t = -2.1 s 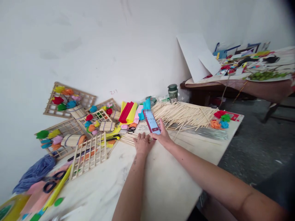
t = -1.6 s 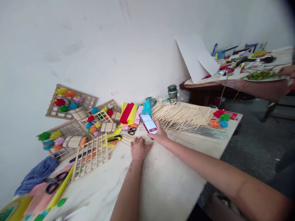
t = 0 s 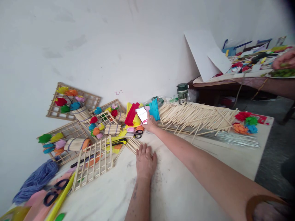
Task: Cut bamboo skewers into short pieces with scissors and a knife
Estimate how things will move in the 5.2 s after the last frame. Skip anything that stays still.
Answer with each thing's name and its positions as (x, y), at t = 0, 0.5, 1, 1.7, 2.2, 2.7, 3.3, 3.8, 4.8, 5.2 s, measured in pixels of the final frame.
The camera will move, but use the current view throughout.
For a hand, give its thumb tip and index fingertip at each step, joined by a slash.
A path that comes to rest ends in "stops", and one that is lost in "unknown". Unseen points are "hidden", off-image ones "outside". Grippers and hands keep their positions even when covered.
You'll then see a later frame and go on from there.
red-cased smartphone: (143, 115) (140, 118) (140, 119) (140, 121) (139, 122) (142, 124) (142, 124) (142, 124) (138, 121) (138, 120)
right hand: (142, 124)/(148, 111) (141, 128)/(145, 113) (139, 129)/(144, 114) (139, 131)/(144, 115) (139, 132)/(144, 118) (147, 111)/(149, 97) (148, 133)/(149, 119) (150, 135)/(152, 123) (136, 132)/(143, 116) (137, 130)/(142, 116)

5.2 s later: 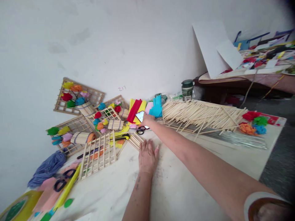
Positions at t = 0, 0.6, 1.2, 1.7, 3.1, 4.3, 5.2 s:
left hand: (157, 148)/(152, 141) (158, 147)/(153, 141) (158, 147)/(153, 142) (157, 147)/(154, 143) (133, 151)/(133, 147) (133, 155)/(133, 153) unknown
right hand: (140, 126)/(145, 112) (141, 121)/(144, 108) (139, 125)/(142, 110) (138, 126)/(143, 111) (151, 145)/(152, 136) (149, 147)/(149, 146) (160, 141)/(157, 138)

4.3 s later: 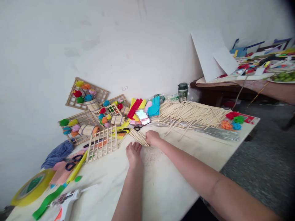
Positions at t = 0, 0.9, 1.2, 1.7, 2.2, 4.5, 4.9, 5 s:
large blue-handled scissors: (74, 163) (74, 163) (74, 163) (74, 163) (74, 163) (71, 155) (79, 139) (104, 134)
bamboo skewer: hidden (148, 127) (142, 134) (128, 132) (135, 129) (66, 150) (63, 139) (90, 134)
right hand: (146, 138)/(146, 138) (155, 134)/(153, 132) (148, 131)/(147, 132) (136, 140)/(136, 145) (143, 130)/(140, 133) (136, 147)/(135, 153) (135, 144)/(135, 146) (136, 141)/(135, 141)

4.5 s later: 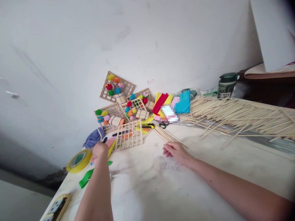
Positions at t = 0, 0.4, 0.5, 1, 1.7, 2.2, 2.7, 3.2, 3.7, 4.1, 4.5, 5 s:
large blue-handled scissors: (104, 141) (113, 130) (135, 128) (185, 140) (189, 148) (197, 165) (193, 172) (195, 169) (193, 169) (196, 170) (193, 171) (192, 171)
bamboo skewer: (100, 136) (100, 127) (121, 126) (167, 129) (150, 142) (148, 137) (150, 139) (153, 137) (159, 137) (162, 138) stops
left hand: (103, 143)/(103, 143) (118, 132)/(120, 132) (132, 131)/(133, 132) (173, 141)/(172, 137) (159, 150)/(158, 153) (153, 148)/(153, 146) (151, 150)/(153, 148) (153, 149)/(156, 148) (157, 149)/(159, 147) (159, 148)/(162, 148) (159, 149)/(160, 149) (158, 150)/(158, 148)
right hand: (165, 146)/(164, 152) (166, 143)/(164, 145) (167, 140)/(165, 139) (173, 135)/(171, 135) (173, 138)/(176, 133) (175, 150)/(175, 152) (176, 164)/(179, 158) (177, 163)/(181, 160) (175, 165)/(179, 161) (176, 164)/(180, 161) (175, 165)/(179, 162) (175, 167)/(182, 163)

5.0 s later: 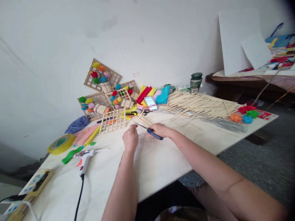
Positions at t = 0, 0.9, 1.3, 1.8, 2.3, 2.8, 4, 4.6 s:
right hand: (145, 137)/(152, 135) (141, 134)/(151, 137) (139, 136)/(150, 136) (142, 137)/(149, 137) (146, 134)/(150, 136) (144, 132)/(150, 136) (145, 138)/(149, 132) (144, 138)/(151, 135)

